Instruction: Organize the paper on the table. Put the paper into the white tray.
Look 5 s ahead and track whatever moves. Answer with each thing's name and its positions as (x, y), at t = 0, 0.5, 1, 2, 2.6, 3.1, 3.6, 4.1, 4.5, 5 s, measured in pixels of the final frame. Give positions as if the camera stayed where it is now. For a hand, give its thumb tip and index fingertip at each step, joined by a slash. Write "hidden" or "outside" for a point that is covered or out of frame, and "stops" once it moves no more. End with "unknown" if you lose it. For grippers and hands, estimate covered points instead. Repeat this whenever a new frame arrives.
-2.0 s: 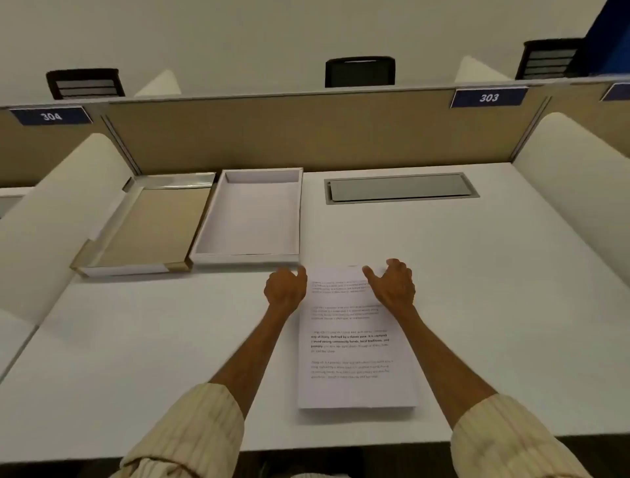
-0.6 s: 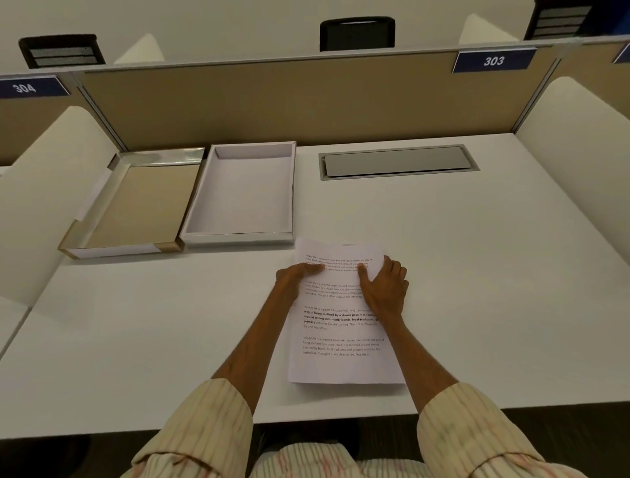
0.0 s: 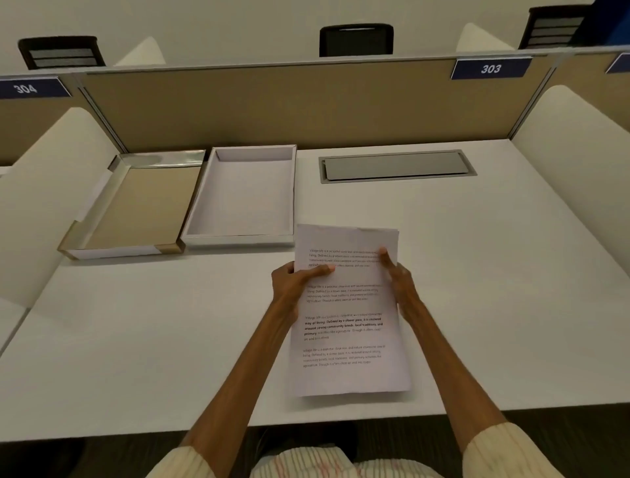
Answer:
stack of printed paper: (348, 307) (335, 263) (330, 258) (327, 262) (266, 210) (229, 172) (225, 165) (225, 169) (224, 169) (218, 169)
left hand: (333, 271)/(321, 266) (310, 251)/(300, 228) (292, 204)/(286, 206) (312, 266)/(297, 246) (256, 196)/(245, 215) (223, 184)/(219, 186) (221, 180)/(215, 183) (222, 186)/(212, 190) (224, 194)/(210, 196) (217, 191)/(211, 197)
right hand: (377, 251)/(373, 262) (396, 226)/(386, 243) (388, 200)/(380, 206) (346, 263)/(354, 245) (294, 198)/(303, 199) (267, 178)/(276, 178) (260, 181)/(271, 183) (264, 184)/(274, 186) (264, 184)/(279, 185) (266, 189)/(278, 191)

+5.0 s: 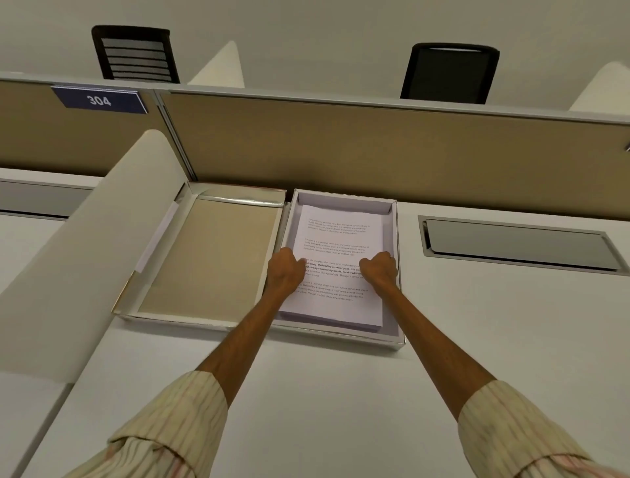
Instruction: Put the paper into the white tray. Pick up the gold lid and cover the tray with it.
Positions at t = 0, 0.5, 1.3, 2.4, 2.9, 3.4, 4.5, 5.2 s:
stack of printed paper: (336, 263) (318, 298) (318, 298) (318, 298) (318, 298) (318, 298) hidden hidden
gold box lid: (213, 256) (213, 256) (218, 240) (302, 208) (316, 228) (316, 233) (325, 248) (325, 248)
left hand: (305, 258)/(293, 261) (246, 267)/(243, 266) (196, 303)/(176, 304) (285, 284)/(266, 262) (320, 303)/(299, 271) (257, 286)/(251, 292) (270, 293)/(246, 294) (270, 320)/(254, 320)
right hand: (363, 262)/(373, 261) (326, 263)/(339, 252) (242, 312)/(248, 316) (306, 197)/(303, 203) (347, 233)/(357, 238) (357, 242)/(361, 254) (376, 273)/(379, 293) (377, 270)/(385, 275)

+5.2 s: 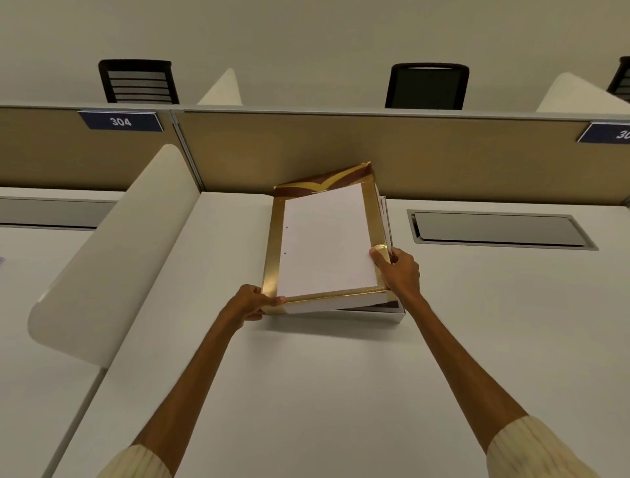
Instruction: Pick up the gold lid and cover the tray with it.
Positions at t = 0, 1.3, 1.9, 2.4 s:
gold box lid: (326, 239) (341, 253) stops
left hand: (283, 298)/(268, 302) (305, 305)/(278, 282) (302, 243)/(288, 240) (296, 211)/(288, 214)
right hand: (373, 249)/(380, 255) (392, 288)/(400, 280) (394, 237)/(400, 236) (392, 218)/(393, 225)

